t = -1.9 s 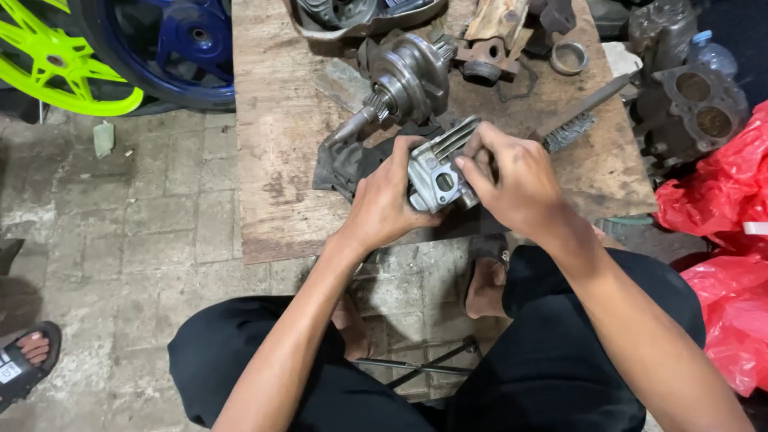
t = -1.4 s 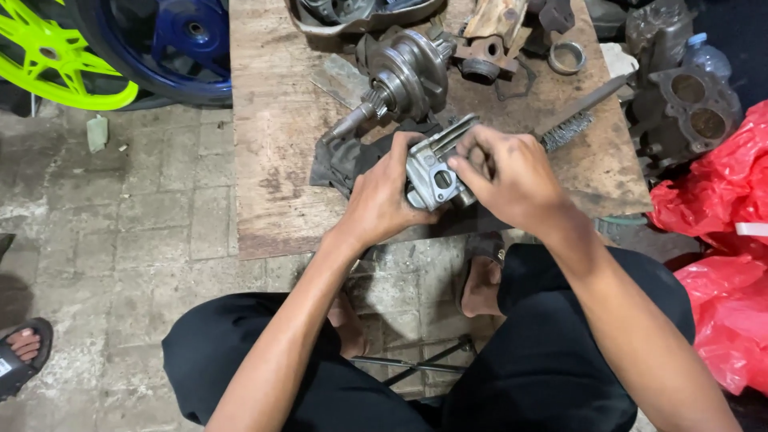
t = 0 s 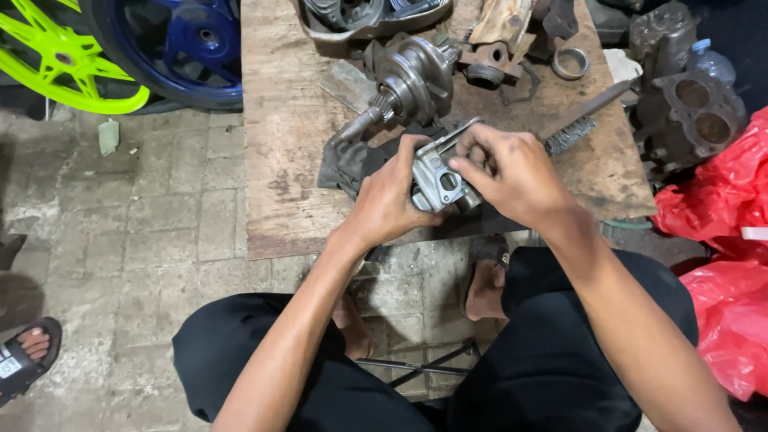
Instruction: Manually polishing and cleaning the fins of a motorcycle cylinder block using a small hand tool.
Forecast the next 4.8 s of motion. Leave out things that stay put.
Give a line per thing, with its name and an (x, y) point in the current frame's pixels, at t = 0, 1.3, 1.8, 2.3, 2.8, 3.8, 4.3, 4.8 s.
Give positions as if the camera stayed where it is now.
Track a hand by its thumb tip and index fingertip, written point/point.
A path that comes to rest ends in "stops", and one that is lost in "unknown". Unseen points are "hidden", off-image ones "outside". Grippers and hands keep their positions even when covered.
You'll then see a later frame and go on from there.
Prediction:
small piece of sandpaper: (455, 157) (452, 159) (457, 156) (455, 176) (456, 158) (445, 157) (437, 155) (446, 152)
right hand: (460, 159)/(460, 159) (457, 165)/(460, 160) (463, 162)/(465, 161) (465, 177)/(465, 179) (462, 159)/(465, 159) (455, 158)/(456, 160) (444, 154)/(448, 156) (452, 158)/(457, 153)

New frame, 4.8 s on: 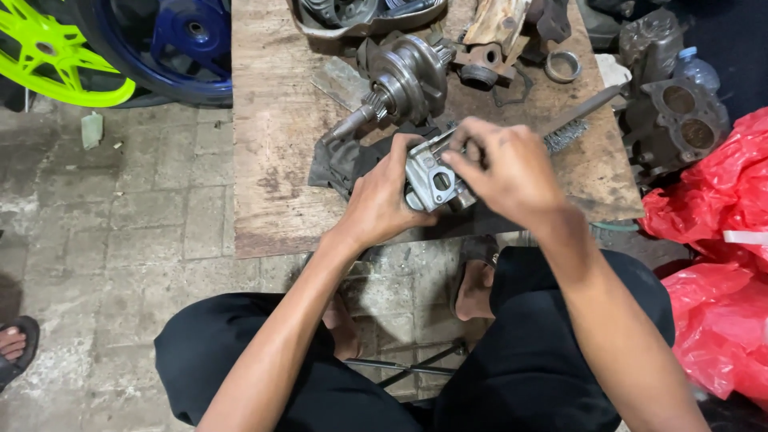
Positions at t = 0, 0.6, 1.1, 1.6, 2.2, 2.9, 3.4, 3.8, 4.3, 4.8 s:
small piece of sandpaper: (446, 152) (476, 124) (461, 157) (444, 157) (440, 164) (442, 163) (440, 162) (447, 161) (442, 162) (439, 156)
right hand: (453, 158)/(458, 153) (479, 129)/(479, 126) (466, 157)/(466, 149) (448, 162)/(453, 154) (448, 162)/(449, 162) (451, 170)/(452, 164) (449, 163)/(450, 160) (453, 166)/(452, 160) (448, 161)/(448, 165) (445, 161)/(447, 156)

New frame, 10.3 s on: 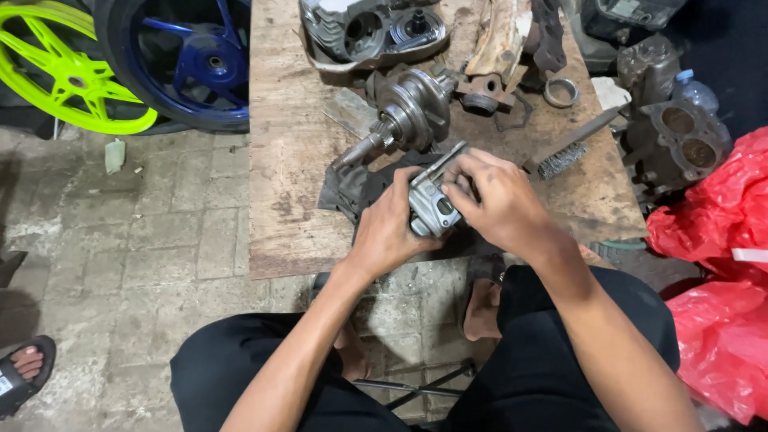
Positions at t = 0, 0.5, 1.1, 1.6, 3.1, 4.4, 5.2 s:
small piece of sandpaper: (444, 184) (450, 190) (462, 186) (468, 179) (447, 201) stops
right hand: (451, 180)/(452, 187) (453, 191)/(458, 190) (467, 180)/(463, 181) (474, 182)/(469, 180) (466, 201)/(454, 203) (463, 203)/(443, 200) (467, 203)/(450, 201)

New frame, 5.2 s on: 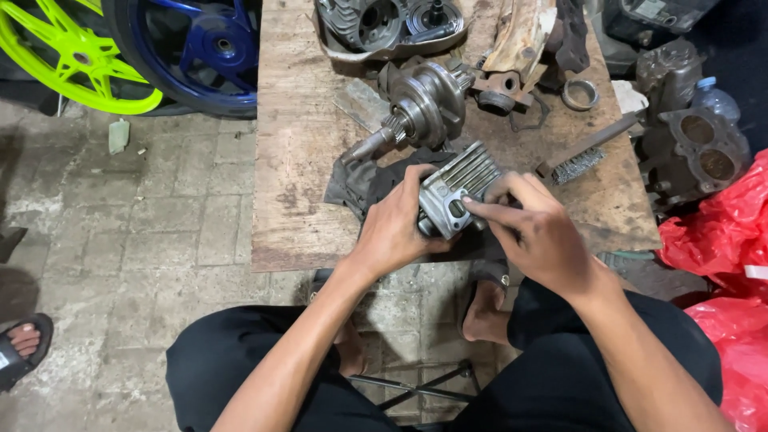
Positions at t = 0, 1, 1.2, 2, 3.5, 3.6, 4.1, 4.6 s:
silver finned cylinder head: (457, 191) (457, 193) (458, 193) (458, 192) (468, 221) (471, 219) (470, 211) (470, 207)
small piece of sandpaper: (464, 202) (455, 196) (459, 202) (464, 197) (491, 235) (488, 235) (480, 233) (476, 223)
left hand: (450, 244)/(432, 176) (450, 245)/(433, 178) (448, 244)/(431, 178) (450, 244)/(432, 176) (467, 285)/(434, 205) (474, 280)/(437, 206) (463, 263)/(432, 204) (458, 261)/(422, 204)
right hand: (485, 207)/(467, 205) (478, 209)/(456, 201) (483, 213)/(460, 207) (486, 208)/(462, 201) (498, 248)/(494, 240) (497, 246)/(493, 239) (488, 242)/(480, 238) (486, 234)/(479, 230)

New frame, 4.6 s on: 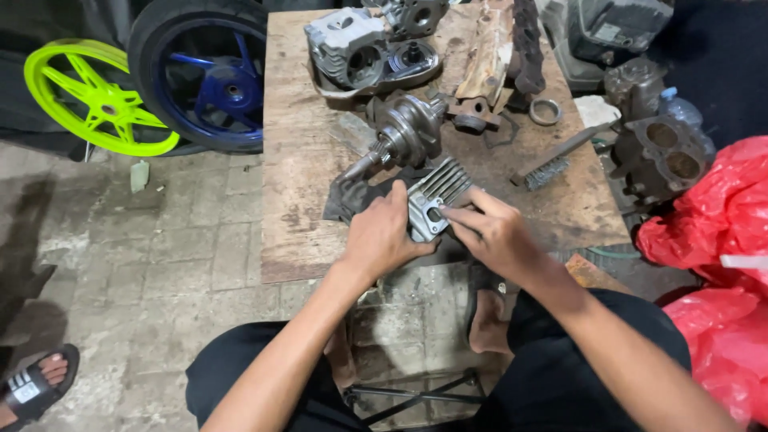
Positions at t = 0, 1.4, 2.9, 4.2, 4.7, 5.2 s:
small piece of sandpaper: (440, 211) (437, 211) (445, 209) (445, 203) (441, 195) (443, 193)
right hand: (449, 220)/(444, 217) (446, 212)/(438, 209) (451, 212)/(446, 208) (446, 206)/(440, 200) (446, 196)/(438, 191) (448, 193)/(439, 190)

